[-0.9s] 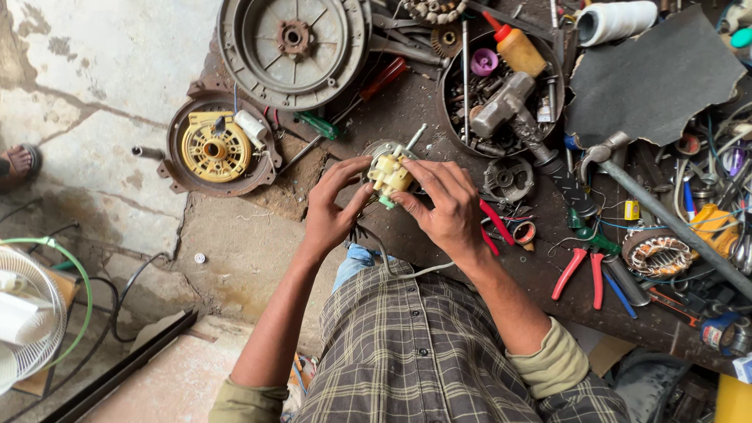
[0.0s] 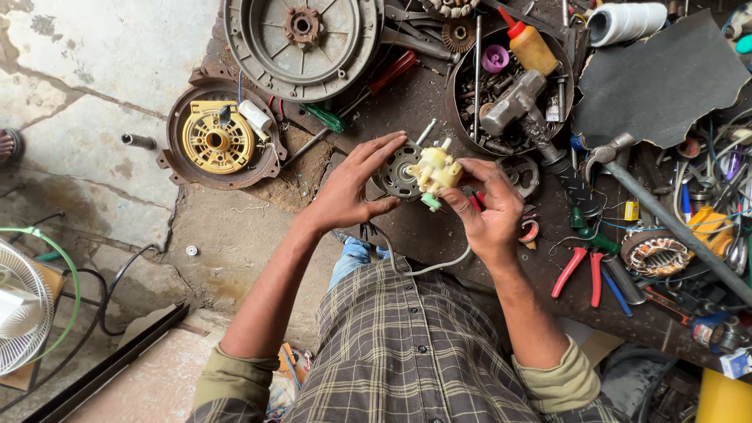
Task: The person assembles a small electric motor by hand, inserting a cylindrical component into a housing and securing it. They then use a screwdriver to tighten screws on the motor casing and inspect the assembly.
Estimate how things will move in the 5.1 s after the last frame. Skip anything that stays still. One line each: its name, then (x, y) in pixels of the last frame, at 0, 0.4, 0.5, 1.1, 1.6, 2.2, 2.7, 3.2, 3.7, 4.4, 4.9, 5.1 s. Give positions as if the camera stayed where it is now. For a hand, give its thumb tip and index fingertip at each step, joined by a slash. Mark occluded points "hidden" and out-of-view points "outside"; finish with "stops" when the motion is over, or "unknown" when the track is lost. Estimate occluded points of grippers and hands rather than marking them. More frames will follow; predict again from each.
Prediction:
cream plastic gearbox: (436, 173) (446, 167) (445, 170) (399, 183) (414, 162) (408, 162) (404, 166) (405, 175) (402, 175) (402, 175) (402, 175) (402, 165)
small round metal electric motor: (403, 170) (403, 167) (402, 167) (394, 159) (394, 159) (390, 163) (395, 162) (392, 170) (389, 168) stops
left hand: (398, 206)/(403, 135) (411, 202)/(390, 138) (410, 199)/(390, 138) (412, 213)/(405, 157) (406, 182)/(423, 148) (398, 184)/(418, 130) (392, 184)/(392, 131) (400, 200)/(394, 156) (233, 186)/(228, 181) (242, 232)/(243, 224) (395, 215)/(381, 163) (414, 193)/(396, 142)
right hand: (445, 194)/(461, 163) (451, 191)/(465, 160) (453, 192)/(467, 161) (432, 211)/(432, 198) (434, 174)/(433, 157) (429, 176)/(430, 153) (428, 171)/(437, 142) (431, 184)/(429, 166) (288, 217)/(278, 205) (251, 167)/(238, 163) (461, 179)/(462, 172) (438, 166)/(441, 158)

